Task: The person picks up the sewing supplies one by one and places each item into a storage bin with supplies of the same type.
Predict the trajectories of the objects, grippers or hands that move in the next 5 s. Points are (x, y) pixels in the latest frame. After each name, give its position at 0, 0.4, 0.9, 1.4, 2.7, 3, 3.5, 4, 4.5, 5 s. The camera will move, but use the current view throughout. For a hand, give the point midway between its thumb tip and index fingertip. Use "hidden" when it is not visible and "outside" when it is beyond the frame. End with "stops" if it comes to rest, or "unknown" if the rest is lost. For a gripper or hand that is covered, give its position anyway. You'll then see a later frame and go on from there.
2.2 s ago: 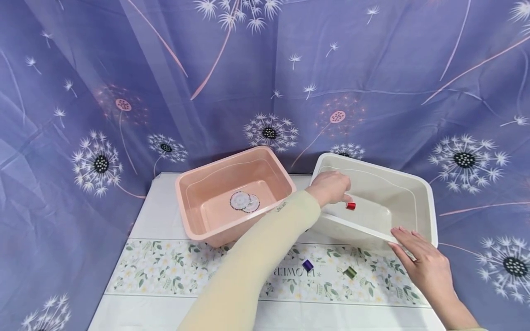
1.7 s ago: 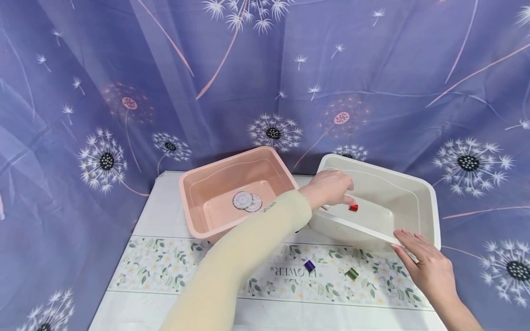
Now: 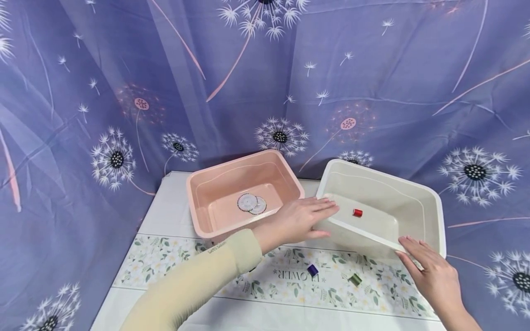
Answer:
left hand: (337, 222) (328, 237) (318, 246) (316, 254) (321, 269) (320, 270) (323, 273) stops

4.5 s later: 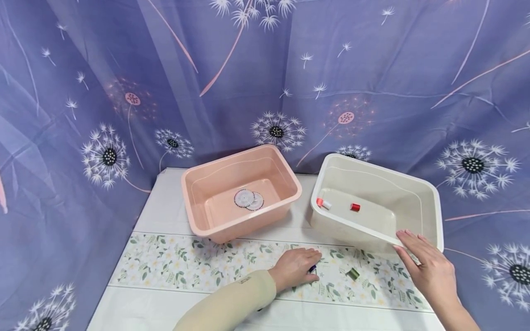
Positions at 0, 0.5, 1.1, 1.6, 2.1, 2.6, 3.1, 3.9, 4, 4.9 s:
purple thread spool: (312, 268) (312, 267) (309, 265) (311, 255) (313, 251) (318, 240) (329, 230) (345, 215) (346, 213) (351, 198)
left hand: (323, 267) (323, 265) (320, 262) (323, 253) (326, 249) (331, 238) (342, 226) (358, 213) (359, 211) (365, 197)

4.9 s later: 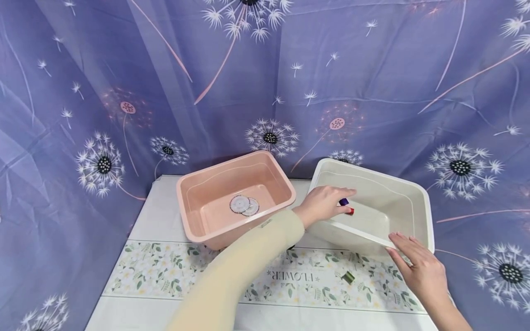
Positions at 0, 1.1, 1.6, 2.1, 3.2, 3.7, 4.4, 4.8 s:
purple thread spool: (344, 201) (334, 218) stops
left hand: (357, 201) (358, 201) (354, 204) (349, 215) (339, 248) (340, 262) (343, 270) (347, 276)

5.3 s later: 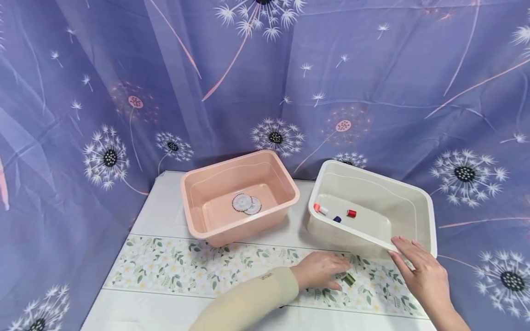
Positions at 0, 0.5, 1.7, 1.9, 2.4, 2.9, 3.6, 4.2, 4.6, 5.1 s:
green thread spool: (349, 279) (349, 279) (349, 281) (348, 282) (344, 282) (341, 275) (340, 267) (339, 253) (343, 242) (347, 230)
left hand: (349, 279) (353, 278) (354, 283) (354, 284) (348, 284) (346, 277) (344, 268) (344, 254) (347, 243) (352, 230)

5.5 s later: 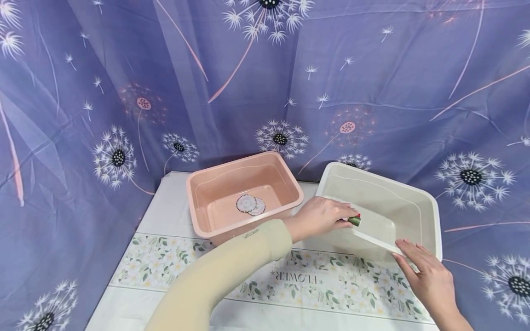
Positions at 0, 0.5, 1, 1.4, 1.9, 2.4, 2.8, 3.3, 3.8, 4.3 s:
green thread spool: (354, 221) (358, 208) (361, 200) (365, 199) (361, 200) (355, 198) (333, 217) hidden hidden hidden
left hand: (359, 221) (362, 207) (364, 201) (367, 201) (359, 204) (355, 202) (354, 201) (357, 197) (346, 195) (331, 195)

